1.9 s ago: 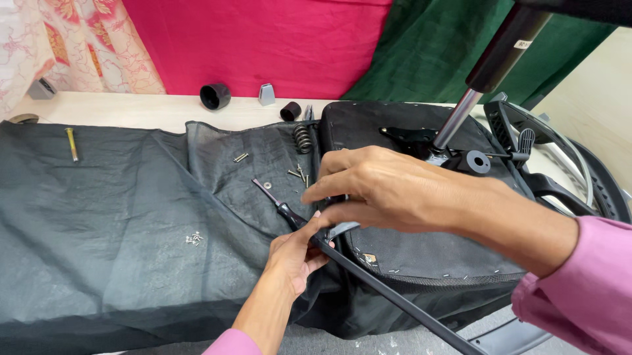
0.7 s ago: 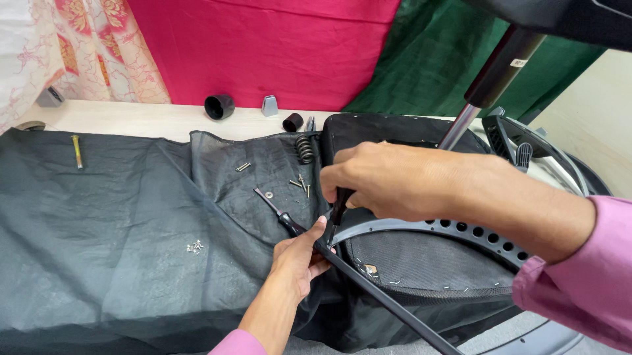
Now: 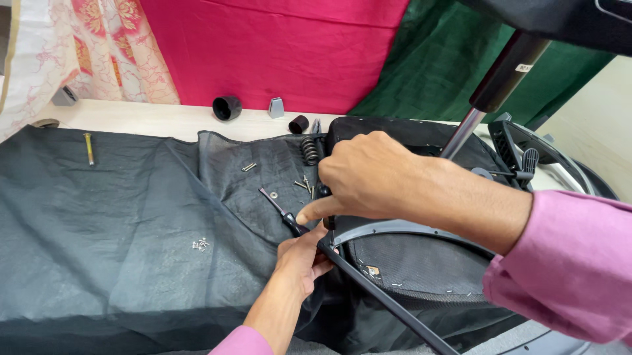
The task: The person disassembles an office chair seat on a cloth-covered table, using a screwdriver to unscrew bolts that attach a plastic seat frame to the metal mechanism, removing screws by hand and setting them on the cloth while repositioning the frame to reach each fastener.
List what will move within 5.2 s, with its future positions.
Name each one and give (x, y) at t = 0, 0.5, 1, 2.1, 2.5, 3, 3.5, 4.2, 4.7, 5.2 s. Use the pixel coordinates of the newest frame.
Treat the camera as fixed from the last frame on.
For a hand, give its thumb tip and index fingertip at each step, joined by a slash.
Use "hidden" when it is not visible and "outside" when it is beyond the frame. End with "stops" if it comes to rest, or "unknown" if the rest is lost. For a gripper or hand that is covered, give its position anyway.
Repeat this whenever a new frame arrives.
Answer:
black-handled screwdriver with ribbed grip: (327, 202) (333, 228) (341, 219) (340, 215) (338, 213) (336, 206) (325, 232) (373, 202) (440, 250) (487, 282)
black plastic armrest frame with holes: (449, 236) (358, 233) (460, 238) (460, 231) (459, 231) (456, 232) (393, 309) (453, 240) stops
left hand: (323, 225)/(328, 234) (324, 225)/(328, 234) (326, 218)/(329, 233) (327, 214)/(333, 232) (326, 212)/(333, 232) (325, 212)/(333, 233) (323, 217)/(331, 232) (323, 221)/(333, 241) (321, 217)/(330, 243) (308, 222)/(317, 242)
right hand: (316, 220)/(358, 188) (323, 227)/(353, 205) (335, 212)/(375, 195) (324, 211)/(366, 193) (348, 222)/(354, 196) (334, 216)/(332, 194) (341, 228)/(350, 226) (361, 207)/(393, 202) (451, 258)/(482, 270) (510, 288)/(525, 288)

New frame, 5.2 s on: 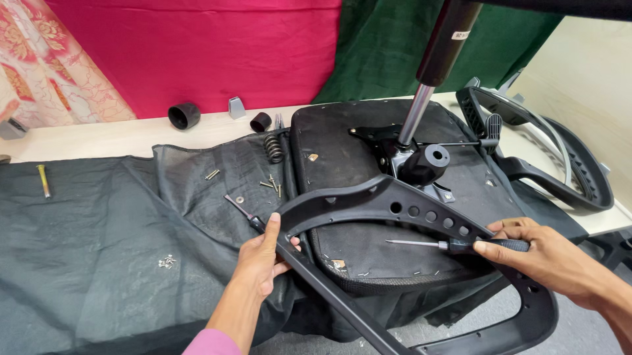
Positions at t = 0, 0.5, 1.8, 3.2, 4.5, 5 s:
black-handled screwdriver with ribbed grip: (462, 247) (485, 173) (372, 197) (248, 253) (360, 203) (354, 200)
black plastic armrest frame with holes: (423, 213) (437, 151) (427, 131) stops
left hand: (276, 215)/(291, 233) (263, 196)/(288, 211) (269, 213)/(275, 222) (188, 270)/(180, 269) (283, 188)/(282, 185) (283, 181)/(284, 179)
right hand: (483, 249)/(500, 246) (512, 170)/(519, 180) (384, 200)/(387, 191) (248, 260)/(257, 248) (369, 212)/(367, 201) (366, 207)/(364, 199)

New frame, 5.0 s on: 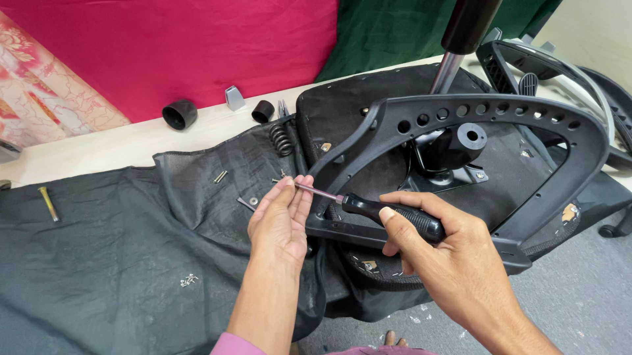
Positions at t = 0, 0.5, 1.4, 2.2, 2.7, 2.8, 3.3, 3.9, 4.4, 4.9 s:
black-handled screwdriver with ribbed grip: (373, 209) (377, 204) (415, 200) (376, 206) (375, 203) (377, 203) (364, 193) (334, 177) (342, 194) (373, 183)
small silver screw: (294, 183) (296, 176) (347, 177) (332, 177) (331, 174) (333, 174) (330, 174) hidden hidden hidden
left hand: (290, 182)/(291, 178) (291, 176)/(292, 171) (332, 190)/(314, 157) (347, 182)/(346, 175) (345, 177)/(345, 172) (346, 176)/(345, 173) (346, 176)/(344, 173) (347, 175)/(342, 172) (346, 187)/(347, 176) (345, 187)/(345, 180)
right hand: (388, 220)/(384, 205) (392, 232)/(391, 199) (417, 215)/(436, 188) (364, 219)/(378, 191) (363, 214)/(379, 186) (366, 213)/(381, 186) (343, 211)/(356, 160) (350, 207)/(337, 179) (345, 219)/(348, 182) (380, 217)/(395, 167)

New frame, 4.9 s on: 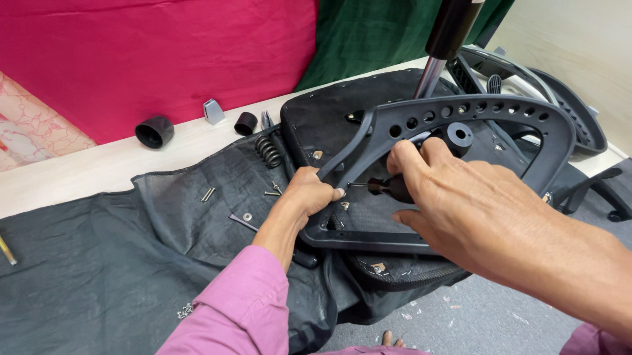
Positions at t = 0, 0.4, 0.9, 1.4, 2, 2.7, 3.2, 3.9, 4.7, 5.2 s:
black-handled screwdriver with ribbed grip: (388, 186) (387, 182) (387, 173) (387, 179) (388, 189) (397, 181) (401, 182) (386, 209) (375, 190) (394, 191)
black plastic armrest frame with holes: (437, 114) (438, 114) (453, 112) (452, 108) (435, 113) stops
left hand: (344, 192)/(341, 186) (344, 192)/(343, 182) (342, 192)/(344, 183) (344, 193)/(345, 185) (344, 195)/(341, 183) (345, 196)/(347, 185) (347, 198)/(347, 187) (346, 198)/(352, 193) (350, 199)/(356, 195) (356, 201)/(356, 198)
right hand: (399, 218)/(407, 169) (372, 203)/(429, 191) (391, 193)/(415, 161) (385, 196)/(390, 164) (380, 214)/(425, 177) (399, 200)/(446, 195) (422, 194)/(436, 178) (383, 244)/(394, 203) (378, 211)/(393, 197) (399, 219)/(410, 178)

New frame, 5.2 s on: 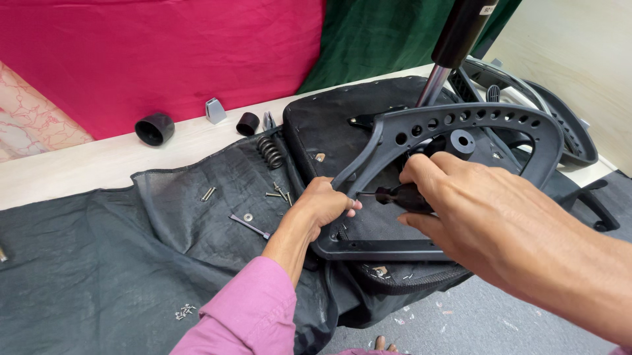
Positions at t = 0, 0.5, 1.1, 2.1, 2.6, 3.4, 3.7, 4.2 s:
black-handled screwdriver with ribbed grip: (401, 196) (405, 186) (394, 179) (387, 196) (387, 202) (376, 216) (422, 194) (314, 240)
left hand: (357, 205)/(357, 202) (355, 205)/(357, 202) (349, 203)/(356, 197) (350, 212)/(357, 202) (355, 207)/(357, 200) (353, 208)/(358, 201) (350, 206)/(342, 186) (232, 244)/(227, 250)
right hand: (406, 225)/(417, 184) (396, 202)/(431, 164) (401, 188)/(446, 179) (398, 219)/(426, 198) (372, 216)/(422, 222) (360, 235)/(400, 240) (421, 193)/(442, 196) (315, 229)/(330, 231)

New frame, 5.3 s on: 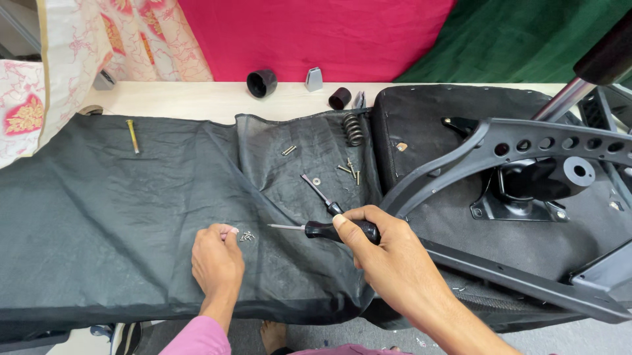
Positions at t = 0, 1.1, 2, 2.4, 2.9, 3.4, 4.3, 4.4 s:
black-handled screwdriver with ribbed grip: (326, 230) (403, 197) (554, 244) (597, 256) (631, 219) (621, 212) (603, 212) (604, 210)
small silver screw: hidden (313, 171) (414, 192) (447, 203) (533, 169) (545, 159) stops
left hand: (234, 231)/(230, 232) (308, 171)/(312, 166) (408, 192)/(411, 185) (441, 203)/(441, 193) (475, 121)/(448, 113) (508, 149)/(500, 159) (508, 157)/(487, 160) (509, 157)/(487, 161)
right hand: (333, 218)/(339, 231) (432, 191)/(413, 204) (595, 250)/(560, 239) outside/(608, 252) outside (620, 216)/(629, 208) (597, 218)/(610, 206) (602, 216)/(612, 205)

